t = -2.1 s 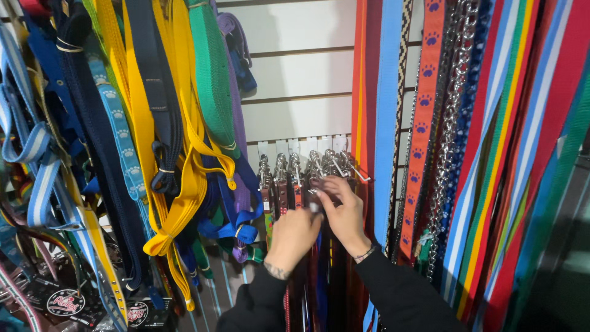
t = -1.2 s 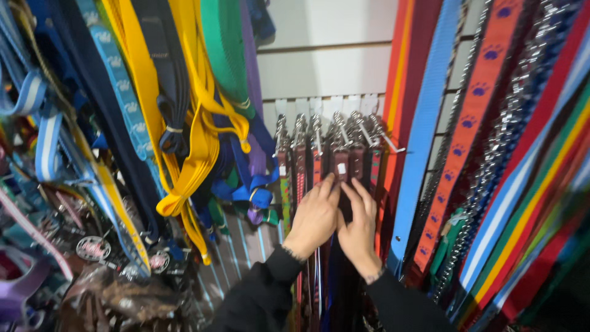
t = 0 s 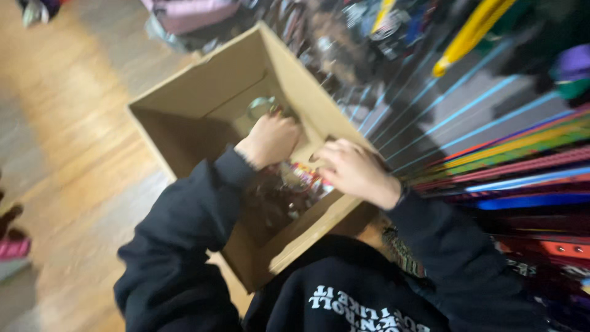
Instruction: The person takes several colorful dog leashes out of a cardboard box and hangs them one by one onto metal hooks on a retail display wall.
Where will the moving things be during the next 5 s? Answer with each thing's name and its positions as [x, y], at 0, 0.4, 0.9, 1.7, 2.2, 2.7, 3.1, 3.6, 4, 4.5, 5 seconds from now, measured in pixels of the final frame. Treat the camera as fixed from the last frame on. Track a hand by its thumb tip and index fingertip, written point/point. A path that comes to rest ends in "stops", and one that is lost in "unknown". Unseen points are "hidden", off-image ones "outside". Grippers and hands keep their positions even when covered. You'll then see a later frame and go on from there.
red and yellow patterned leash: [304, 173] [304, 173] [277, 155] [296, 152] [315, 125] [297, 140] [320, 141] [309, 125] [300, 119] [297, 151] [292, 139]
left hand: [292, 138]/[290, 143] [284, 162]/[282, 166] [279, 189]/[278, 186] [321, 129]/[320, 115] [306, 140]/[302, 152] [297, 112]/[300, 118] [306, 174]/[298, 167] [318, 135]/[311, 143] [309, 117]/[315, 110] [315, 167]/[284, 154] [301, 128]/[274, 128]
right hand: [321, 171]/[317, 161] [323, 177]/[325, 174] [320, 180]/[320, 177] [306, 144]/[317, 160] [315, 133]/[310, 127] [318, 162]/[317, 166] [318, 123]/[314, 126] [317, 125]/[319, 115] [309, 177]/[332, 183] [315, 159]/[310, 166] [317, 175]/[320, 173]

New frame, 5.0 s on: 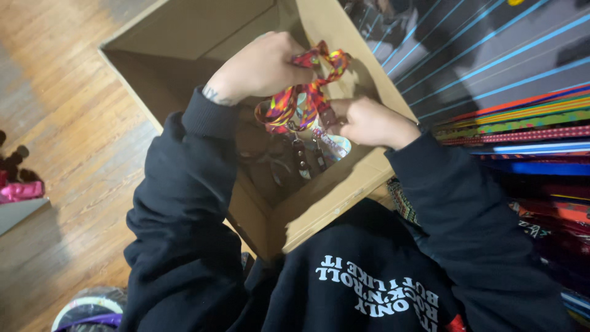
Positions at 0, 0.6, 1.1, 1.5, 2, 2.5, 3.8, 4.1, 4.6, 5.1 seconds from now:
red and yellow patterned leash: [302, 88] [322, 101] [381, 138] [497, 162] outside outside outside outside stops
left hand: [315, 74]/[281, 74] [339, 108]/[333, 98] [414, 168]/[397, 156] [586, 237]/[549, 218] outside unknown
right hand: [331, 131]/[334, 128] [369, 135]/[372, 116] [422, 169]/[434, 157] outside outside unknown

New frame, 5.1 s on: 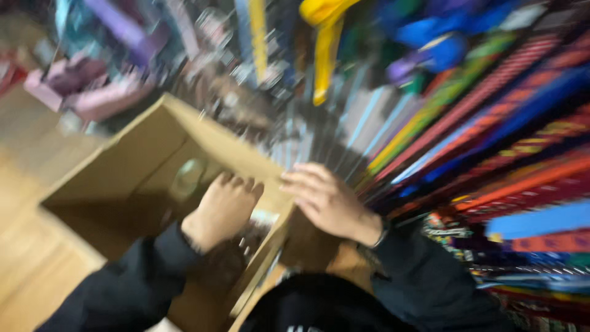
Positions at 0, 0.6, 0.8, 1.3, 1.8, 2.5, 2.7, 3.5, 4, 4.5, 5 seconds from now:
purple and red spotted leash: hidden [259, 224] [236, 218] [241, 215] [232, 183] [217, 177] [215, 179] [223, 166] [230, 165] [233, 168] [275, 186]
left hand: [251, 197]/[257, 191] [240, 226]/[239, 233] [237, 233]/[232, 237] [247, 220]/[242, 224] [230, 175]/[238, 168] [227, 165]/[226, 181] [210, 161]/[220, 170] [225, 170]/[225, 183] [213, 161]/[221, 168] [243, 182]/[244, 178] [298, 209]/[290, 195]
right hand: [295, 197]/[281, 188] [263, 214]/[266, 213] [273, 216]/[276, 214] [262, 221]/[263, 208] [237, 188]/[244, 194] [234, 217]/[240, 210] [242, 215]/[264, 215] [248, 204]/[227, 200] [251, 222]/[238, 205] [271, 204]/[270, 210] [291, 199]/[290, 192]

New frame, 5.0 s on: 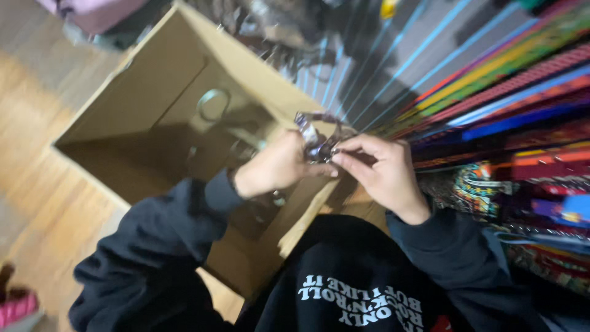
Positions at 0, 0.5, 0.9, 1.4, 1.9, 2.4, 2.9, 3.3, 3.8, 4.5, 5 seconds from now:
purple and red spotted leash: [318, 140] [457, 143] outside outside outside outside outside outside outside stops
left hand: [345, 171]/[334, 151] [487, 200]/[448, 174] outside outside outside outside outside outside outside [453, 153]/[503, 136] [284, 151]/[281, 136]
right hand: [336, 157]/[337, 149] [501, 180]/[511, 176] outside unknown

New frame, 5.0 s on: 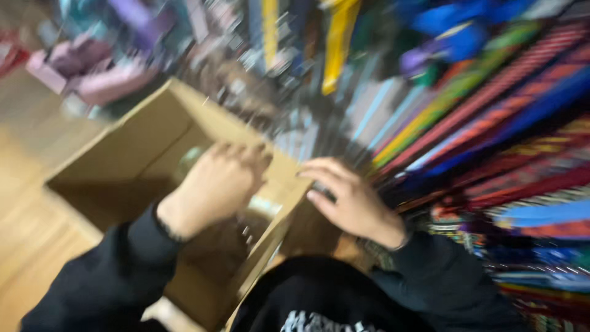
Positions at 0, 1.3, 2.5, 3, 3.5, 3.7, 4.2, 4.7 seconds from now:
light blue and yellow patterned leash: [194, 161] [242, 195] [242, 169] [230, 175] [232, 169] [231, 160] [213, 169] [194, 158]
left hand: [262, 181]/[260, 170] [229, 217]/[238, 200] unknown
right hand: [313, 193]/[301, 176] [280, 207]/[281, 205] [262, 196]/[274, 193] [255, 196]/[262, 183] [243, 180]/[253, 186] [233, 170]/[237, 164] [252, 162]/[252, 152] [265, 206]/[257, 200]

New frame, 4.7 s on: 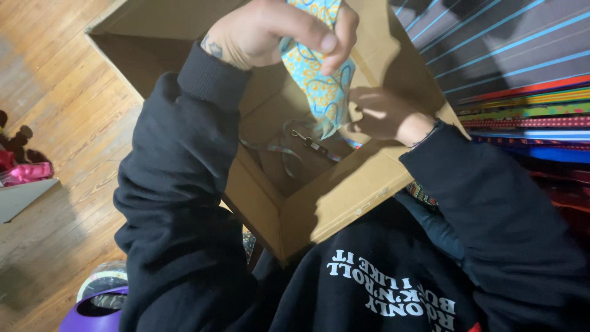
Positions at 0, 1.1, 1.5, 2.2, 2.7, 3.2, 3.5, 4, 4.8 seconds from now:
light blue and yellow patterned leash: [320, 69] [360, 59] [417, 91] outside hidden hidden hidden outside outside
left hand: [331, 50]/[328, 66] [381, 126]/[393, 91] [435, 151]/[450, 114] outside outside unknown
right hand: [348, 123]/[339, 110] [383, 109]/[383, 106] [443, 131]/[442, 121] outside unknown

